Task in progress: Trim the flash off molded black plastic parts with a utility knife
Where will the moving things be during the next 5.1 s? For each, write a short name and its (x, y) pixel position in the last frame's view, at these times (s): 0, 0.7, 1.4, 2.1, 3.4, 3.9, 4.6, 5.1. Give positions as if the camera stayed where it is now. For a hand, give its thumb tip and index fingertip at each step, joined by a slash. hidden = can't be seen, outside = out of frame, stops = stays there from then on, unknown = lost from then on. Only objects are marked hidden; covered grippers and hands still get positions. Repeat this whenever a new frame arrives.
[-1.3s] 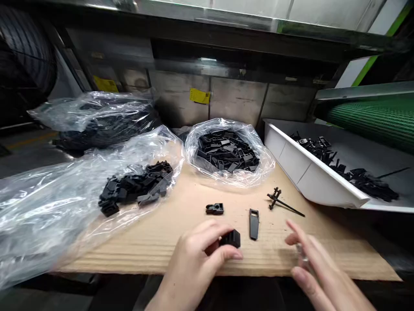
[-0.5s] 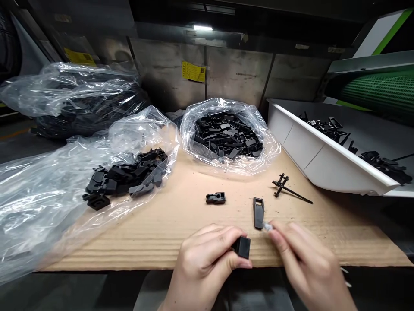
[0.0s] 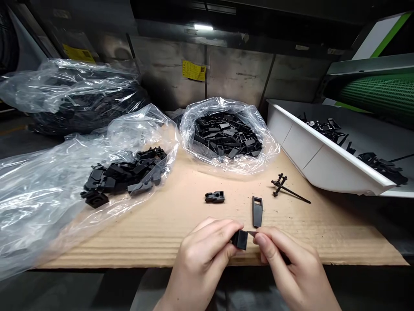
utility knife: (256, 235) (270, 240) (275, 236) (246, 237) hidden (252, 249) (250, 236) (261, 246)
blocky black plastic part: (239, 239) (240, 236) (242, 242) (231, 237) (236, 249) (235, 240) (236, 249) (234, 245)
left hand: (232, 240)/(245, 229) (233, 238)/(249, 233) (234, 244)/(249, 231) (231, 239)/(245, 233) (228, 247)/(249, 247) (234, 243)/(247, 238) (240, 252)/(250, 254) (222, 247)/(242, 234)
right hand: (261, 239)/(254, 250) (254, 240)/(258, 254) (258, 234)/(271, 261) (256, 248)/(245, 241) (253, 283)/(255, 310) (261, 262)/(243, 243) (260, 247)/(248, 227) (270, 257)/(259, 259)

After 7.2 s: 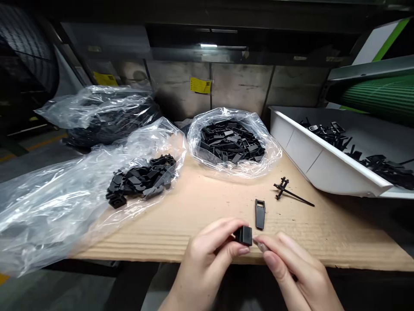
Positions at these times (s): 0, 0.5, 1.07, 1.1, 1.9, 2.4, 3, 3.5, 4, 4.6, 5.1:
utility knife: hidden (258, 237) (253, 237) (253, 238) (284, 263) (257, 242) (256, 241) (254, 246) (273, 265) (257, 246) (260, 239)
blocky black plastic part: (243, 235) (242, 238) (243, 238) (243, 238) (239, 237) (242, 236) (243, 239) (242, 240) (243, 240) (241, 239) (244, 249)
left hand: (240, 240)/(251, 229) (239, 249)/(252, 233) (236, 249)/(248, 231) (237, 248)/(249, 230) (241, 246)/(245, 232) (238, 240)/(253, 231) (236, 243)/(253, 236) (234, 242)/(252, 234) (233, 244)/(251, 236) (238, 244)/(252, 240) (246, 250)/(254, 257)

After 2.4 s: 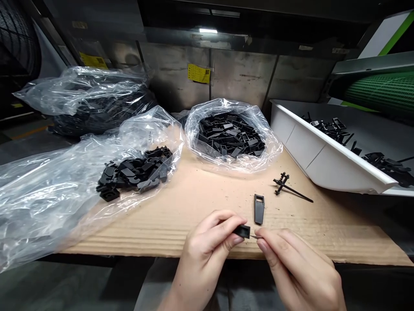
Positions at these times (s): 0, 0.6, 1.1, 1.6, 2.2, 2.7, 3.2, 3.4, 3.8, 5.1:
utility knife: (257, 238) (255, 236) (253, 241) (273, 261) (256, 241) (259, 234) (266, 239) (258, 241) (259, 245) (284, 252)
blocky black plastic part: (242, 232) (244, 235) (243, 236) (243, 236) (242, 235) (246, 244) (244, 240) (246, 244) (248, 248) (206, 206)
left hand: (237, 235)/(253, 227) (234, 238)/(253, 232) (232, 236)/(252, 230) (232, 238)/(251, 231) (236, 239)/(252, 235) (245, 245)/(254, 252) (235, 244)/(256, 240) (236, 246)/(257, 242) (238, 249)/(259, 245) (197, 206)/(208, 193)
right hand: (264, 245)/(254, 236) (263, 247)/(252, 244) (260, 250)/(254, 259) (267, 273)/(253, 268) (265, 253)/(254, 251) (266, 243)/(256, 230) (272, 246)/(264, 258) (268, 247)/(264, 264) (264, 247)/(271, 275) (263, 229)/(266, 247)

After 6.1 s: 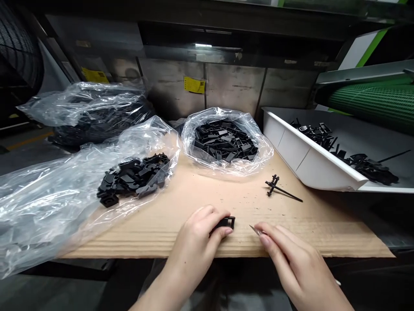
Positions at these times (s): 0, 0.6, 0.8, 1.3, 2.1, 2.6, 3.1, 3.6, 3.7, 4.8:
utility knife: (258, 232) (237, 227) (237, 227) (237, 227) (246, 218) (255, 218) (256, 221) (319, 245) (318, 246) (319, 240)
flat black plastic lever: (224, 224) (224, 222) (225, 222) (225, 222) (224, 224) (225, 229) (228, 228) (233, 233) stops
left hand: (225, 227)/(231, 218) (221, 226)/(229, 223) (221, 228)/(229, 225) (221, 227)/(227, 225) (221, 227)/(229, 227) (222, 231)/(230, 230) (222, 236)/(228, 229) (227, 236)/(235, 232) stops
right hand: (266, 241)/(252, 232) (243, 230)/(244, 245) (244, 230)/(245, 246) (242, 229)/(245, 245) (237, 218)/(237, 227) (245, 219)/(238, 222) (251, 230)/(245, 224) (262, 238)/(250, 235) (263, 239)/(250, 236) (262, 246)/(250, 242)

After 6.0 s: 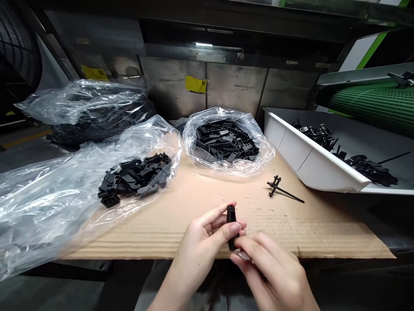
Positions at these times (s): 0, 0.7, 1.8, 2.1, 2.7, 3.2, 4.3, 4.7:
utility knife: (245, 255) (243, 232) (267, 233) (257, 257) (259, 238) (256, 238) (276, 232) (294, 248)
flat black plastic lever: (232, 227) (237, 228) (236, 229) (234, 229) (243, 233) (244, 243) hidden hidden
left hand: (237, 222)/(235, 204) (234, 229)/(245, 234) (237, 231)/(244, 242) (234, 230)/(243, 238) (240, 232)/(247, 249) (242, 236)/(248, 258) (244, 181)/(248, 184) (236, 154)/(236, 142)
right hand: (248, 254)/(236, 245) (253, 238)/(243, 236) (260, 240)/(252, 227) (243, 254)/(233, 222) (273, 249)/(256, 237) (270, 241)/(263, 254) (277, 234)/(277, 257) (282, 247)/(279, 257)

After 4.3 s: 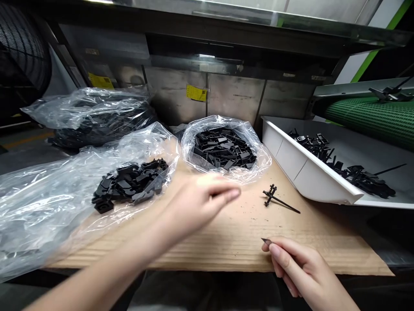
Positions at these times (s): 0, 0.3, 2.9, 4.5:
utility knife: (270, 244) (288, 263) (291, 154) hidden
black plastic sprue: (392, 90) (392, 90) (254, 181) (341, 220)
blocky black plastic part: hidden hidden (221, 189) (225, 201)
flat black plastic lever: hidden hidden (260, 176) (267, 226)
left hand: (238, 191)/(242, 194) (232, 163)/(232, 151) unknown
right hand: (270, 248)/(271, 272) (276, 261)/(273, 272) (259, 151)/(257, 158) outside

